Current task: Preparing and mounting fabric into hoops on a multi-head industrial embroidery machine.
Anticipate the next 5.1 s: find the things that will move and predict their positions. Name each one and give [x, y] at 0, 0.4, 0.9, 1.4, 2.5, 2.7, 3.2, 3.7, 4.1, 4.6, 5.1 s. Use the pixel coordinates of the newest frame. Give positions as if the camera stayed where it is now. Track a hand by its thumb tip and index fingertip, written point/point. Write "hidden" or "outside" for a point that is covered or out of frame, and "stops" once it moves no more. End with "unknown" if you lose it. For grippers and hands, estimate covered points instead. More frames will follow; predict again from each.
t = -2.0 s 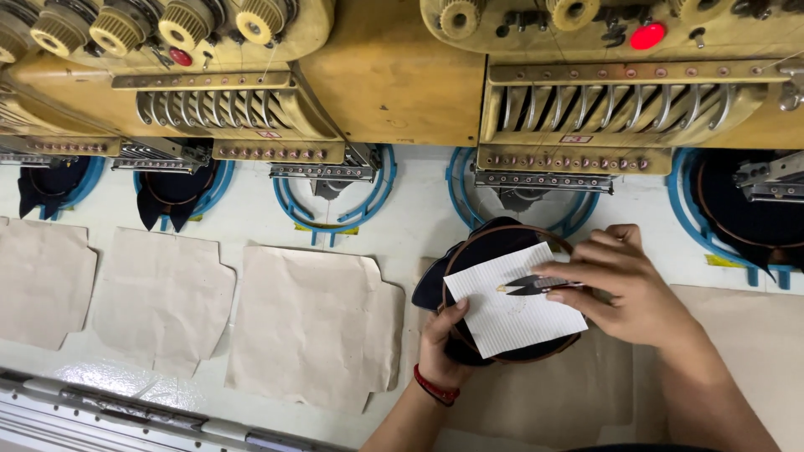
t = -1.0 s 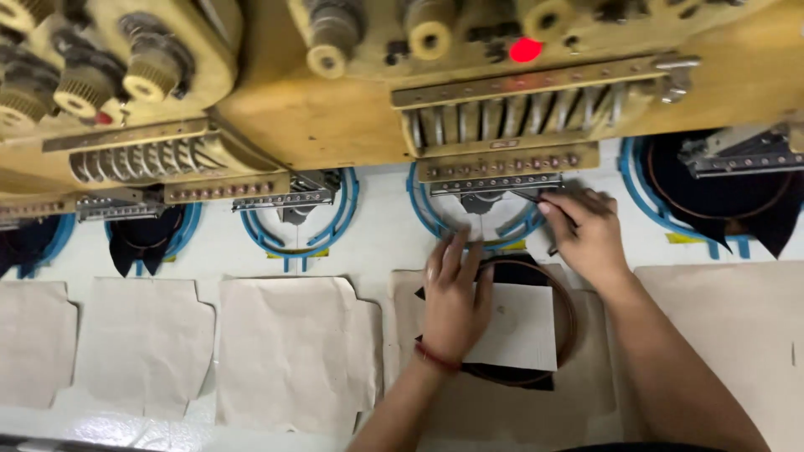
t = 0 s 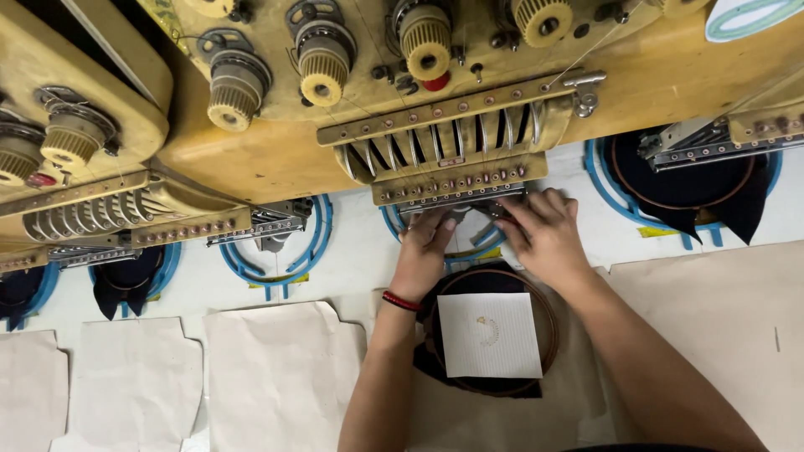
brown embroidery hoop with dark fabric and white backing: [490, 330] [490, 330] [488, 335] [485, 390] [450, 238] [439, 222] [438, 218] [425, 237] [451, 215] stops
red and black thread snips: [505, 213] [554, 201] [586, 244] stops
left hand: [452, 224]/[455, 207] [431, 250]/[436, 241] [470, 336]/[443, 289] [405, 317]/[427, 296] [400, 219]/[390, 208] [394, 197]/[384, 190] [377, 188]/[371, 192] [362, 219]/[349, 227] [392, 185]/[380, 183] [403, 189]/[394, 179] [402, 194]/[399, 181]
right hand: [501, 221]/[500, 203] [546, 212]/[542, 192] [542, 328]/[541, 302] [531, 340]/[511, 334] [506, 244]/[509, 207] [507, 237]/[508, 205] [487, 257]/[471, 237] [498, 251]/[469, 241] [514, 237]/[493, 225] [504, 241]/[493, 217] [506, 250]/[499, 210]

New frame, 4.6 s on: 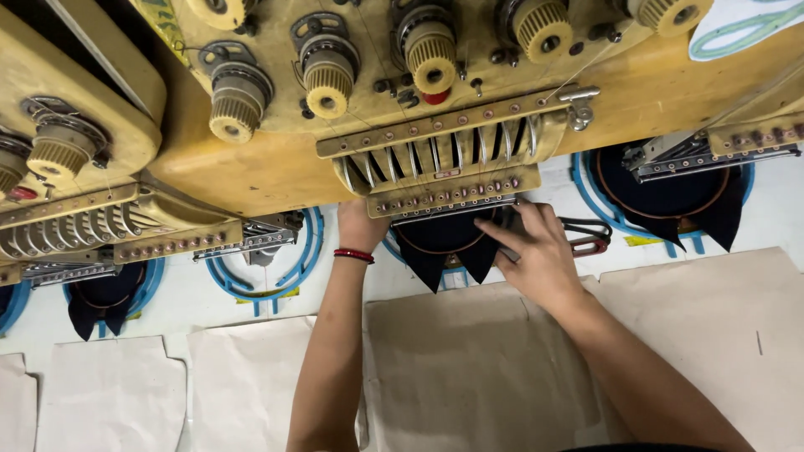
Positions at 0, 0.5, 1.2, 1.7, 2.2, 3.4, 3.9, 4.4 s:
left hand: [395, 200]/[386, 189] [394, 205]/[391, 191] [408, 240]/[396, 207] [407, 235]/[383, 196] [453, 293]/[448, 289] [454, 337]/[452, 337] outside unknown
right hand: [496, 250]/[485, 226] [498, 258]/[491, 219] [506, 249]/[490, 219] [468, 273]/[464, 275] [509, 436]/[515, 440] outside outside [536, 288]/[545, 277]

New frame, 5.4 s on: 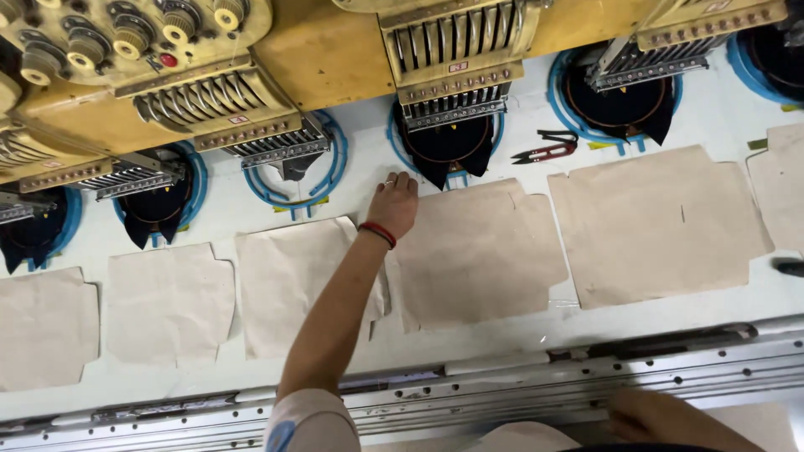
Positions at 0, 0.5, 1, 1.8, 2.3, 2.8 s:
left hand: [408, 199]/[410, 189] [403, 244]/[402, 237] outside outside outside outside
right hand: [609, 409]/[607, 412] [574, 355]/[570, 347] [542, 451]/[515, 443] outside outside [692, 335]/[689, 331]

